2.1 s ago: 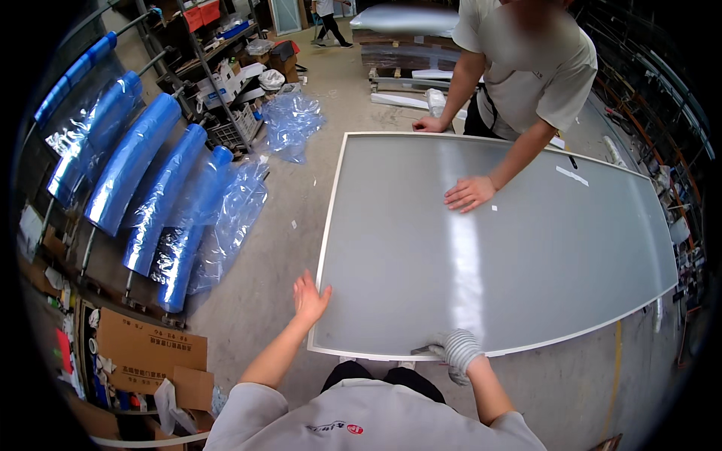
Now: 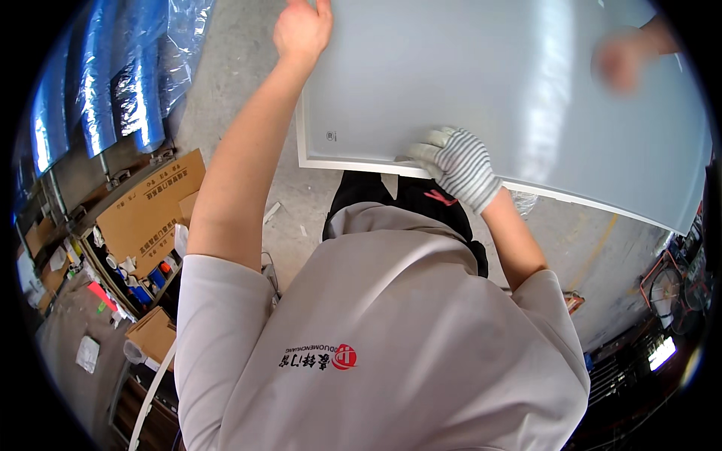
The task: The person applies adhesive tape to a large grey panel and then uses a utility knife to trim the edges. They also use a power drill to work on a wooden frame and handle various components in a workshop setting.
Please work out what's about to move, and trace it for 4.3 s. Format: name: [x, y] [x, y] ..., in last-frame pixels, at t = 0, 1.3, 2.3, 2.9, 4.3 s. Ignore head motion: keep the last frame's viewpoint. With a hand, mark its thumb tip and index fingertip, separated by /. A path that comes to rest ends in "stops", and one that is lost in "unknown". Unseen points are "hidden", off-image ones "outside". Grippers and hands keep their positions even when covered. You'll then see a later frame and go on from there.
metal blade with red cord: [411, 160] [393, 157] [478, 169] [413, 162] [420, 161]
left hand: outside/[297, 11] outside/[301, 10] outside/[303, 12] outside/[298, 9] [314, 0]/[302, 15]
right hand: [427, 162]/[414, 150] [415, 153]/[397, 150] [496, 175]/[488, 164] [431, 171]/[426, 159] [439, 156]/[441, 155]

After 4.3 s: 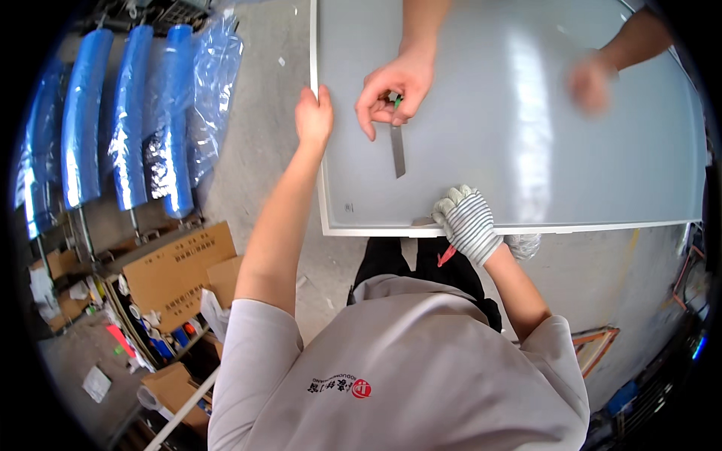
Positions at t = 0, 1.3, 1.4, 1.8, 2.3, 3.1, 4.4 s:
metal blade with red cord: [425, 221] [524, 198] [522, 198] [519, 199] [523, 200] [383, 181] [341, 178]
left hand: [324, 87]/[316, 99] [299, 154]/[272, 136] [286, 144]/[264, 114] [322, 158]/[307, 110] [311, 211]/[304, 193] [317, 210]/[304, 218] [331, 218]/[322, 219]
right hand: [442, 215]/[443, 213] [540, 192]/[537, 195] [538, 191]/[535, 195] [535, 191]/[534, 196] [539, 192]/[537, 197] [395, 195]/[392, 184] [368, 197]/[352, 170]

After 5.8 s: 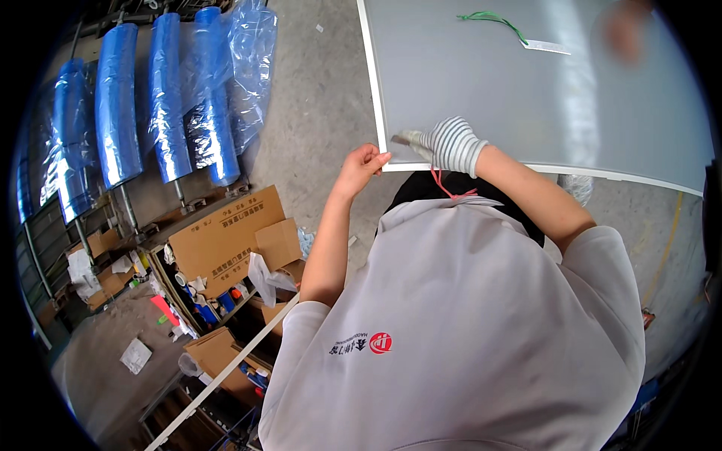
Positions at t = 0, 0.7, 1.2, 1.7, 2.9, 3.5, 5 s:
metal blade with red cord: [403, 141] [401, 132] [399, 151] [403, 153] [402, 144] [397, 141] [400, 157]
left hand: [389, 154]/[381, 162] [388, 154]/[382, 162] [387, 153]/[383, 161] [372, 134]/[370, 127] [361, 169]/[365, 164] [361, 164]/[366, 161] [379, 148]/[371, 145]
right hand: [423, 148]/[406, 134] [416, 145]/[406, 134] [416, 153]/[411, 149] [416, 155]/[405, 145] [412, 146]/[411, 143] [404, 138]/[406, 135] [402, 159]/[406, 152]

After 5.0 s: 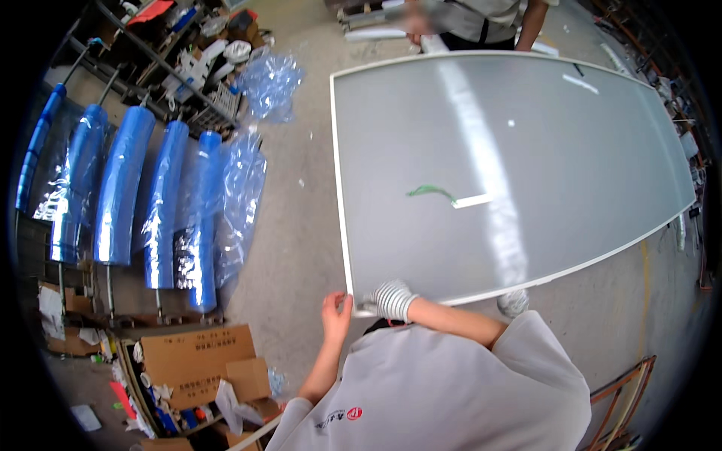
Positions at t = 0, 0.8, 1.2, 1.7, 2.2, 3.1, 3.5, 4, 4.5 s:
metal blade with red cord: [365, 304] [386, 283] [385, 280] [383, 280] [389, 293] [381, 287] stops
left hand: [349, 298]/[343, 296] [358, 301]/[346, 284] [366, 315]/[362, 306] [376, 314]/[373, 307] [368, 289]/[367, 291] [310, 289]/[306, 290] [327, 289]/[323, 283] [342, 282]/[331, 271] [354, 282]/[343, 276]
right hand: [367, 306]/[371, 301] [388, 287]/[391, 276] [388, 283]/[391, 275] [387, 284]/[388, 276] [386, 295]/[388, 283] [387, 293]/[392, 287] stops

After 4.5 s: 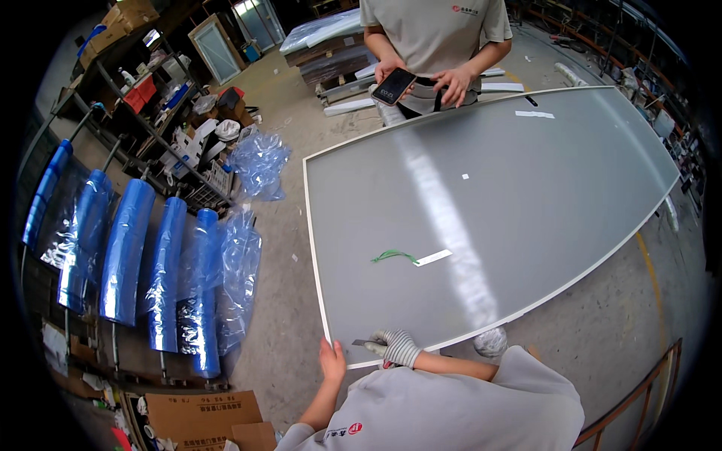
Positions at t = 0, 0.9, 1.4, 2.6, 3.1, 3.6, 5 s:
metal blade with red cord: [361, 343] [366, 341] [367, 336] [365, 333] [370, 315] [380, 308] [343, 327]
left hand: [337, 342]/[328, 338] [341, 340]/[335, 343] [341, 341]/[337, 342] [343, 349]/[333, 345] [349, 349]/[340, 344] [315, 343]/[316, 339] [329, 341]/[329, 340]
right hand: [367, 347]/[373, 343] [374, 343]/[378, 339] [375, 342]/[378, 336] [373, 340]/[377, 336] [376, 322]/[380, 322] [382, 320]/[389, 316] [345, 339]/[354, 328]

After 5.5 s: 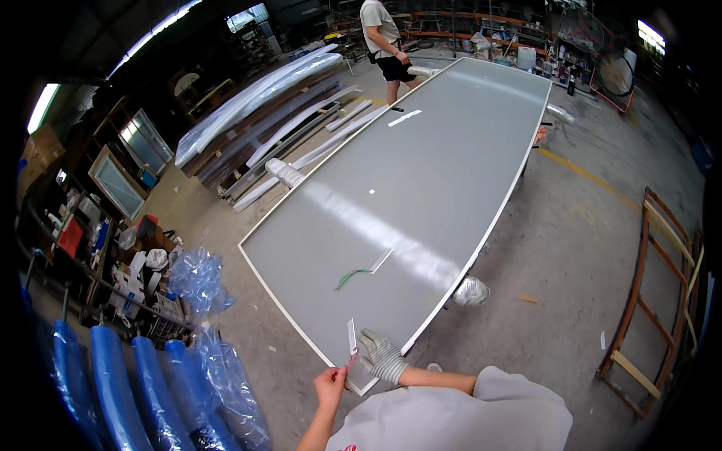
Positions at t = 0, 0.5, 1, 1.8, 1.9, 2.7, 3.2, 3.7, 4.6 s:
large grey panel with white frame: [417, 186] [417, 186] [417, 186] [426, 180] [427, 179] [452, 146] [475, 126] stops
left hand: [344, 368]/[345, 372] [343, 371]/[341, 364] [335, 386]/[336, 384] [369, 360]/[368, 371] [379, 359]/[377, 370] [491, 237]/[490, 232] [585, 58]/[572, 16] unknown
right hand: [363, 359]/[363, 336] [374, 344]/[378, 327] [389, 339]/[392, 325] [450, 383]/[458, 370] [457, 380]/[465, 367] [547, 316]/[555, 307] [564, 271]/[569, 263] [605, 214]/[604, 210] [584, 194]/[574, 183]

